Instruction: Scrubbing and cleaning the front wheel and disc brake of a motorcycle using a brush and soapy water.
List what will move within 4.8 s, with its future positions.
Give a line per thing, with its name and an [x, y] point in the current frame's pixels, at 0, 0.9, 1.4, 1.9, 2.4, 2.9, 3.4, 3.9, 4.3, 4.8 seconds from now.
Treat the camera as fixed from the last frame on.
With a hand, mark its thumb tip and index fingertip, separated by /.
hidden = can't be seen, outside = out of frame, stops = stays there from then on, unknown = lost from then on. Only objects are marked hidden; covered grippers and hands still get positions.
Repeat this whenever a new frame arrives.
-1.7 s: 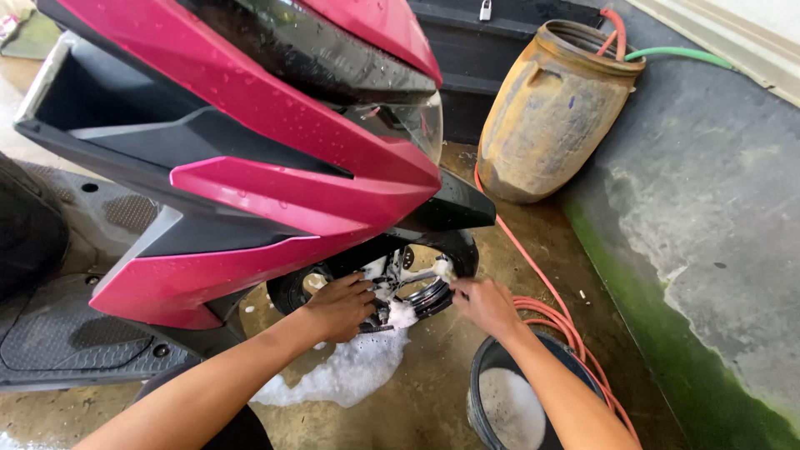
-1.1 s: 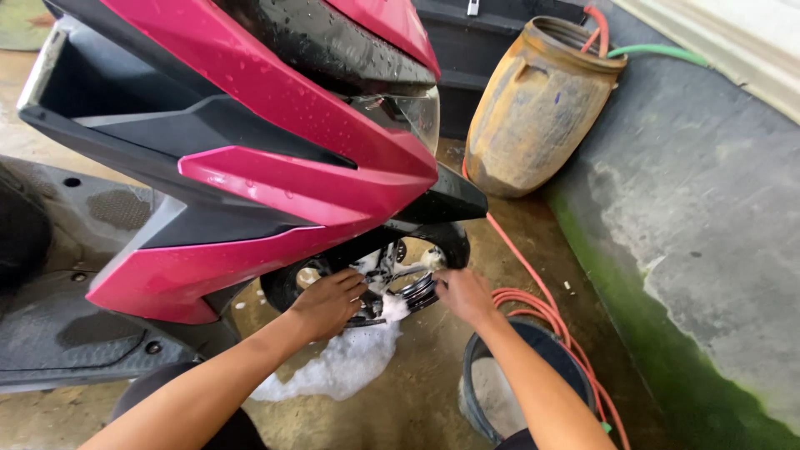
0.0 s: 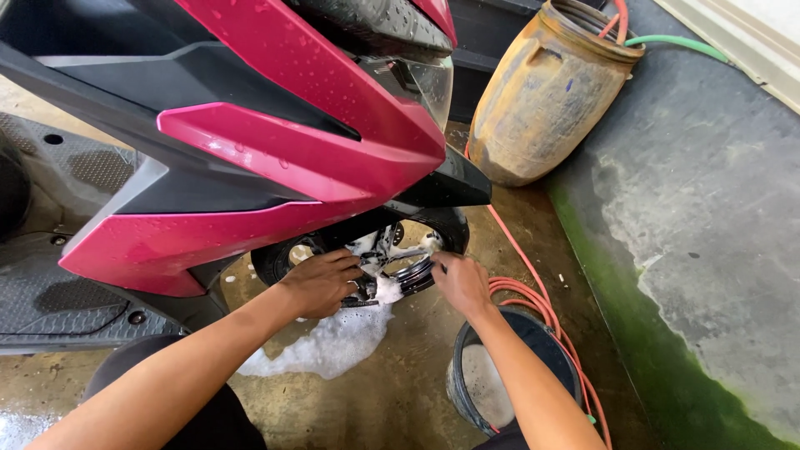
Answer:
small wooden-handled brush: [436, 255] [437, 258] [435, 257] [437, 254] [434, 254] [433, 258] [421, 261] [416, 263] stops
right hand: [437, 267]/[428, 261] [439, 267]/[432, 264] [436, 272]/[428, 264] [436, 269]/[428, 259] [434, 274]/[423, 267] [431, 276]/[420, 270] [423, 279]/[411, 272] stops

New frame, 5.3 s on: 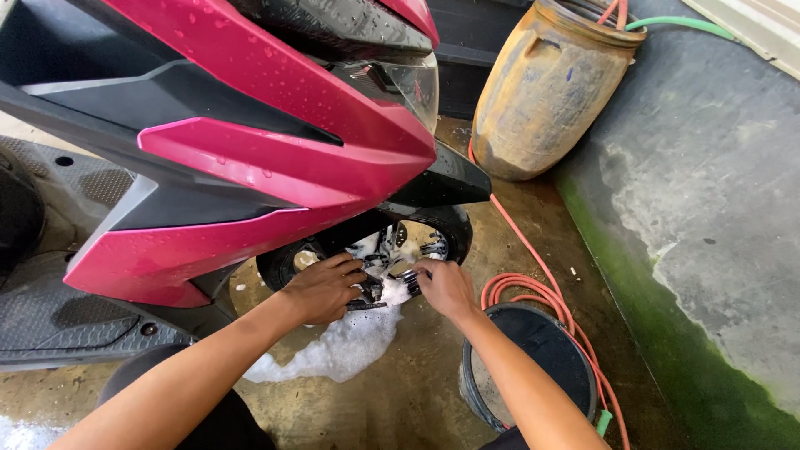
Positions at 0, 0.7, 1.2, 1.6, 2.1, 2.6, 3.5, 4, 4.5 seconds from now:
small wooden-handled brush: [418, 262] [417, 261] [420, 258] [413, 263] [420, 259] [427, 257] [436, 254] [443, 256] [447, 254]
right hand: [421, 275]/[412, 272] [421, 275]/[410, 271] [422, 276]/[411, 272] [422, 279]/[412, 277] [422, 276]/[413, 276] [434, 270]/[425, 265] [438, 273]/[432, 274] [447, 279]/[442, 275] [447, 275]/[439, 267]

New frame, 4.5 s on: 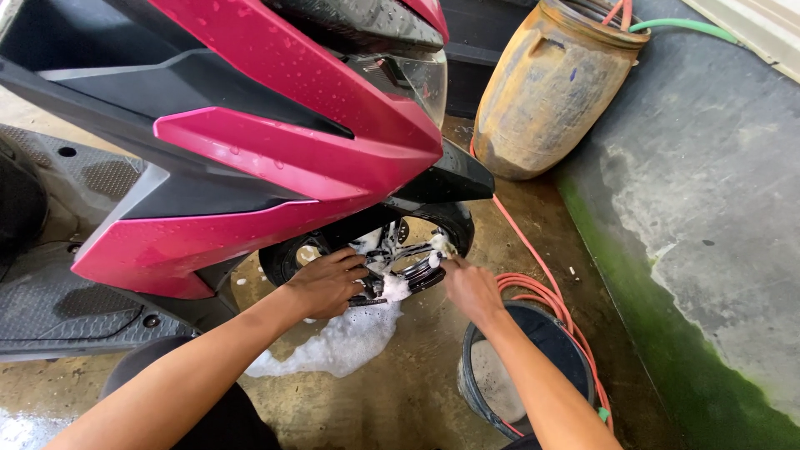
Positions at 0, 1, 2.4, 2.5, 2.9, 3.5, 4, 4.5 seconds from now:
small wooden-handled brush: [448, 254] [436, 252] [413, 263] [423, 258] [414, 264] [423, 259] [420, 260] [414, 262]
right hand: [448, 275]/[439, 267] [439, 273]/[427, 267] [426, 279]/[412, 273] [428, 278]/[411, 273] [420, 278]/[410, 276] [425, 273]/[415, 267] [421, 276]/[412, 271] [418, 280]/[408, 275]

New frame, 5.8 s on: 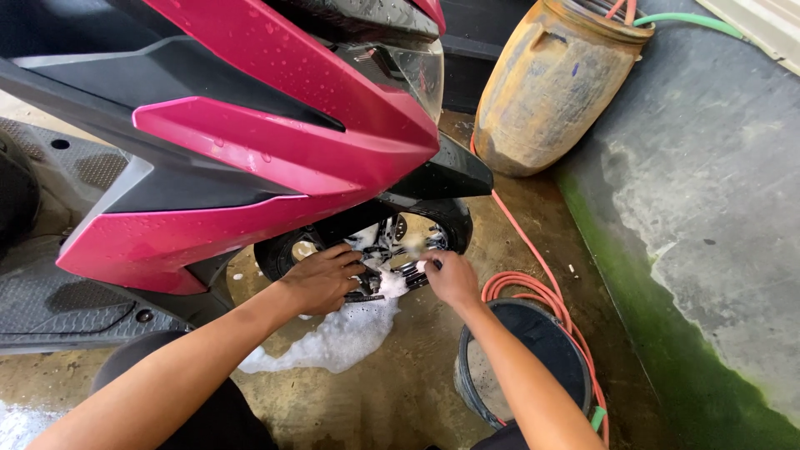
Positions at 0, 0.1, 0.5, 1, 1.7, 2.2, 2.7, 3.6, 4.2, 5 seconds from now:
right hand: [426, 268]/[417, 261] [428, 268]/[418, 262] [435, 265]/[425, 259] [438, 263]/[428, 260] [437, 263]/[429, 260] [435, 263]/[428, 260] [429, 268]/[422, 266] [430, 268]/[421, 265] [427, 270]/[419, 265] [433, 270]/[429, 274]

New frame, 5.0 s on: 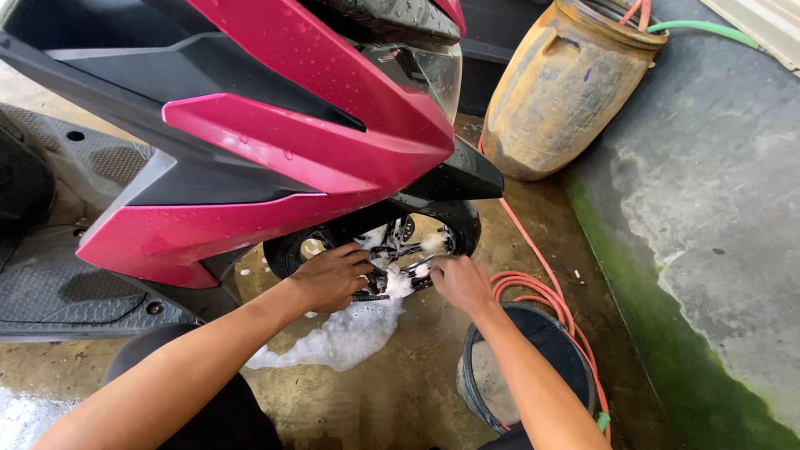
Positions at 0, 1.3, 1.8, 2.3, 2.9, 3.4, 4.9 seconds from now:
small wooden-handled brush: [439, 252] [421, 256] [420, 264] [410, 269] [431, 257] [438, 256] [526, 303]
left hand: [347, 295]/[357, 282] [352, 294]/[360, 279] [351, 293]/[361, 281] [351, 296]/[361, 282] [352, 293]/[362, 280] [352, 293]/[361, 280] [410, 311]/[442, 288]
right hand: [439, 271]/[434, 275] [433, 274]/[425, 269] [427, 275]/[416, 269] [418, 282]/[410, 277] [433, 265]/[429, 263] [441, 266]/[433, 265] [529, 296]/[530, 291]

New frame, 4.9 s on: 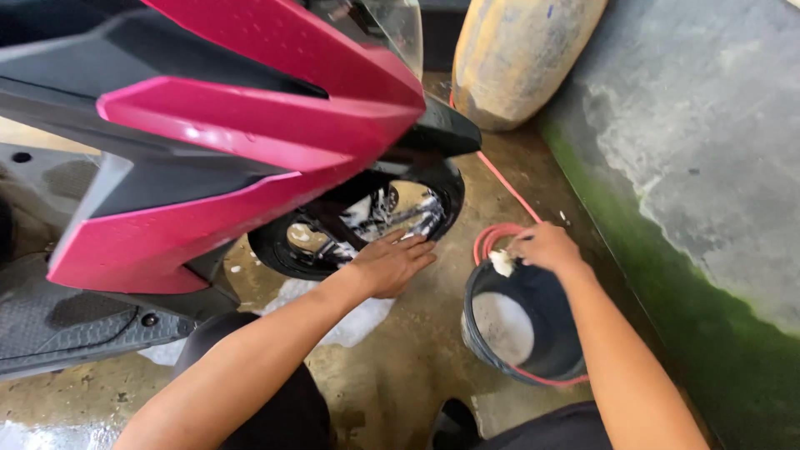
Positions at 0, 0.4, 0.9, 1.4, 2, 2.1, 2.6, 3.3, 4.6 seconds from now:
small wooden-handled brush: [512, 255] [495, 305] [496, 334] [521, 294] [521, 294] [521, 295] [535, 278] [480, 229] [441, 226]
left hand: [403, 283]/[431, 256] [428, 294]/[457, 266] [407, 281]/[433, 256] [409, 283]/[436, 258] [404, 287]/[429, 256] [401, 288]/[429, 256] [411, 284]/[438, 245] [394, 281]/[409, 258] [361, 267]/[374, 256]
right hand: [514, 247]/[515, 243] [493, 301]/[491, 303] [496, 336]/[494, 329] [524, 294]/[521, 290] [528, 293]/[525, 289] [528, 294]/[525, 289] [558, 275]/[559, 272] [506, 232]/[499, 234] [446, 243]/[440, 237]

